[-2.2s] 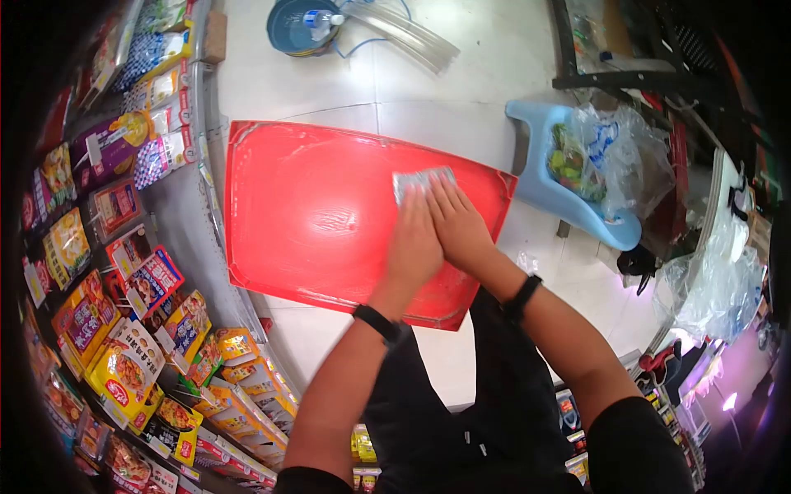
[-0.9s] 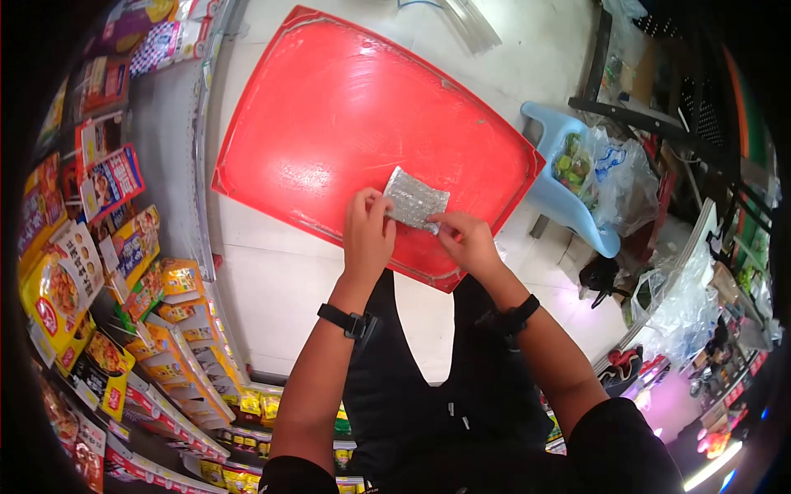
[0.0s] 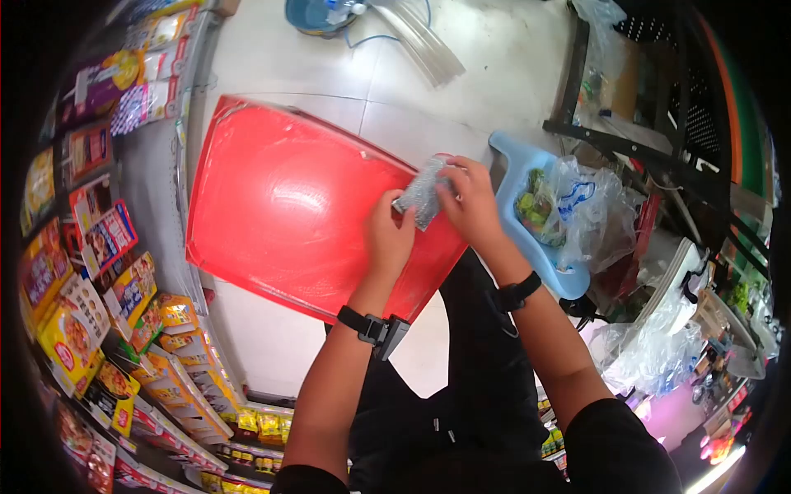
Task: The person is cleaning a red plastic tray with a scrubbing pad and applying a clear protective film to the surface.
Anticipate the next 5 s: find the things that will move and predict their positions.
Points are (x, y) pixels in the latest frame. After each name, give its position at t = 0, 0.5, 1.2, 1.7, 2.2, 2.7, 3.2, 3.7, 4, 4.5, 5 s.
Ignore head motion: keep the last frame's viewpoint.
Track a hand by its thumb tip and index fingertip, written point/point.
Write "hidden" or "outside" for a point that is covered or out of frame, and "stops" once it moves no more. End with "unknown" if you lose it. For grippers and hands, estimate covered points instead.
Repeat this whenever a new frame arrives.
silver scrubbing pad: (423, 191) (447, 189) (441, 183) (411, 172) (387, 156) (432, 173) (428, 169) (424, 186) (428, 185) (429, 182) (439, 187)
left hand: (411, 203)/(400, 188) (433, 187)/(447, 169) (435, 185)/(441, 173) (405, 170)/(415, 156) (379, 152)/(391, 138) (419, 176)/(433, 161) (417, 173)/(431, 170) (424, 174)/(426, 175) (426, 173)/(429, 172) (424, 177)/(431, 169) (435, 186)/(444, 176)
right hand: (442, 184)/(450, 163) (455, 199)/(454, 185) (449, 194)/(448, 187) (419, 182)/(419, 177) (397, 165)/(396, 157) (437, 183)/(440, 169) (427, 182)/(426, 180) (431, 186)/(429, 187) (437, 183)/(435, 182) (435, 181)/(433, 178) (445, 194)/(443, 186)

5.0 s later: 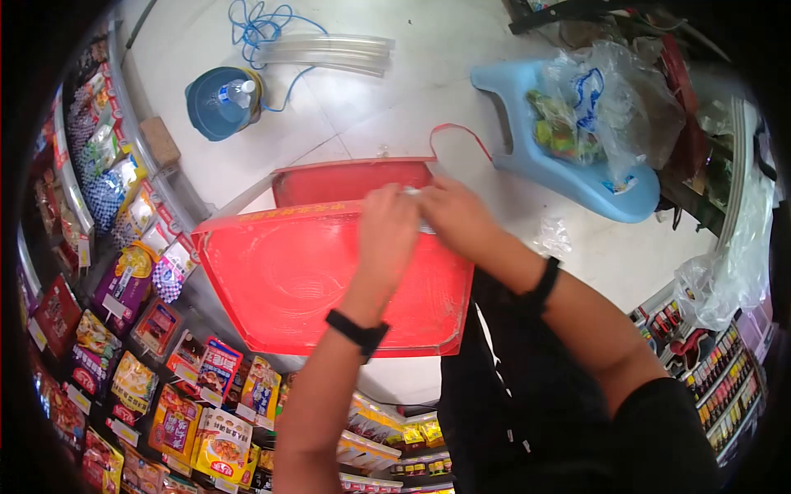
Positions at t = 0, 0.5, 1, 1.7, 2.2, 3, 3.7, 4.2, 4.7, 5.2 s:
silver scrubbing pad: (419, 209) (321, 210) (350, 307) (367, 351) (332, 367) (325, 359) (377, 362) (406, 359) (417, 362) (356, 363)
left hand: (413, 213)/(415, 196) (308, 227)/(308, 203) (343, 300)/(330, 286) (368, 356)/(346, 346) (334, 371)/(324, 372) (328, 360)/(319, 357) (382, 365)/(373, 354) (410, 359)/(408, 342) (418, 365)/(414, 351) (360, 368)/(357, 358)
right hand: (430, 210)/(423, 204) (323, 221)/(319, 212) (357, 302)/(348, 286) (368, 344)/(358, 334) (330, 364)/(318, 359) (319, 358)/(311, 355) (378, 364)/(368, 361) (408, 370)/(396, 366) (421, 367)/(411, 366) (364, 364)/(354, 361)

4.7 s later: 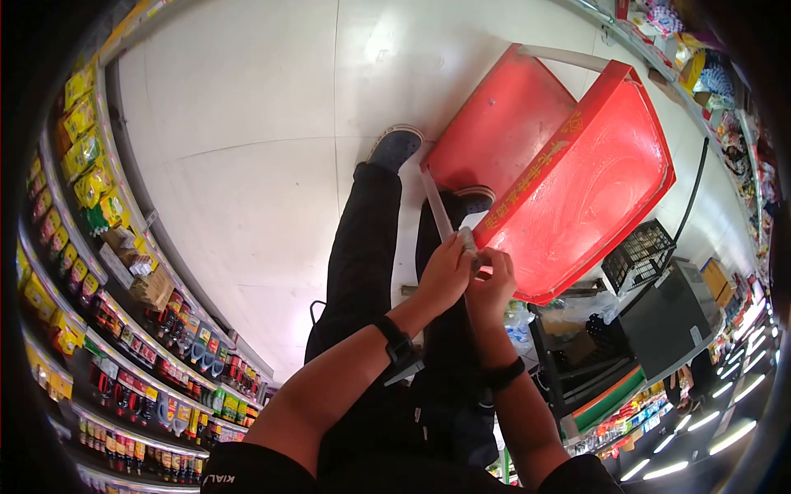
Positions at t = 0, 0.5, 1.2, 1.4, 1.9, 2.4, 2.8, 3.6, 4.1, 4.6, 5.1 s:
silver scrubbing pad: (470, 246) (529, 186) (523, 193) (558, 161) (574, 215) (555, 231) (568, 269) (608, 298) (641, 335) (596, 268) (586, 285)
left hand: (466, 246)/(467, 231) (526, 191)/(524, 180) (521, 203)/(521, 176) (556, 170)/(557, 142) (579, 224)/(582, 194) (559, 243)/(560, 214) (565, 269)/(574, 254) (622, 296)/(609, 302) (648, 343)/(637, 340) (603, 280)/(601, 265) (586, 285)/(587, 261)
right hand: (469, 255)/(480, 246) (529, 204)/(540, 196) (523, 221)/(532, 209) (548, 188)/(562, 179) (557, 228)/(574, 224) (554, 265)/(577, 253) (580, 262)/(579, 259) (624, 293)/(611, 288) (655, 338)/(639, 335) (609, 268)/(595, 269) (610, 276)/(598, 262)

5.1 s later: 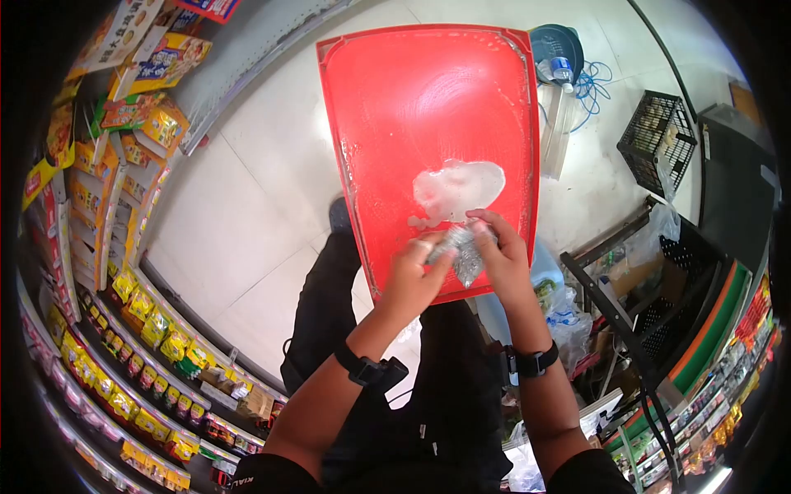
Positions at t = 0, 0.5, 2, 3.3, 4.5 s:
silver scrubbing pad: (460, 251) (348, 201) (343, 155) (341, 38) (507, 34)
left hand: (456, 252)/(445, 225) (330, 195)/(309, 179) (343, 149)/(330, 137) (338, 34)/(343, 29) (523, 35)/(509, 34)
right hand: (483, 218)/(468, 213) (357, 201)/(361, 180) (388, 166)/(387, 147) (464, 253)/(467, 238) (492, 296)/(494, 283)

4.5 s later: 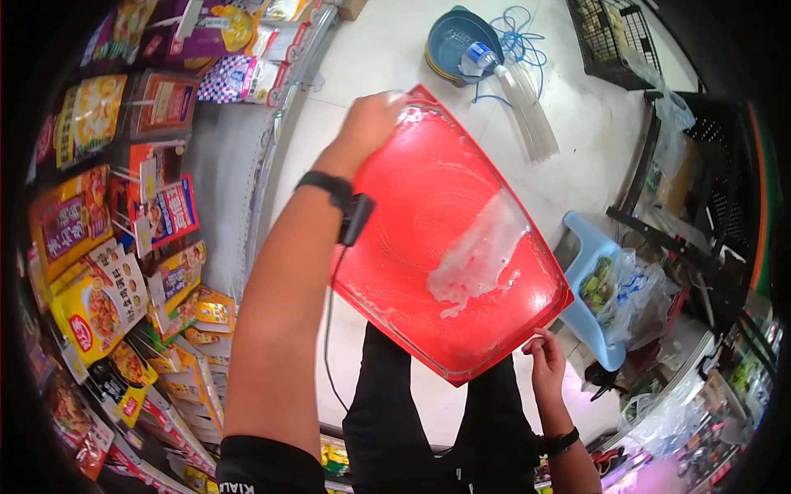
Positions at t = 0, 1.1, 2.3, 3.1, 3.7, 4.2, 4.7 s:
silver scrubbing pad: (395, 103) (408, 88) (502, 177) (531, 217) (517, 389) (523, 491) (594, 472)
left hand: (406, 94)/(398, 97) (421, 78)/(405, 83) (509, 182)/(492, 182) (527, 243)/(529, 236) (517, 378)/(527, 356) (518, 491)/(541, 465) (595, 476)/(614, 456)
right hand: (535, 340)/(533, 327) (590, 239)/(603, 214) (501, 197)/(499, 177) (536, 244)/(532, 224) (520, 399)/(539, 360) outside/(543, 485) (599, 470)/(608, 469)

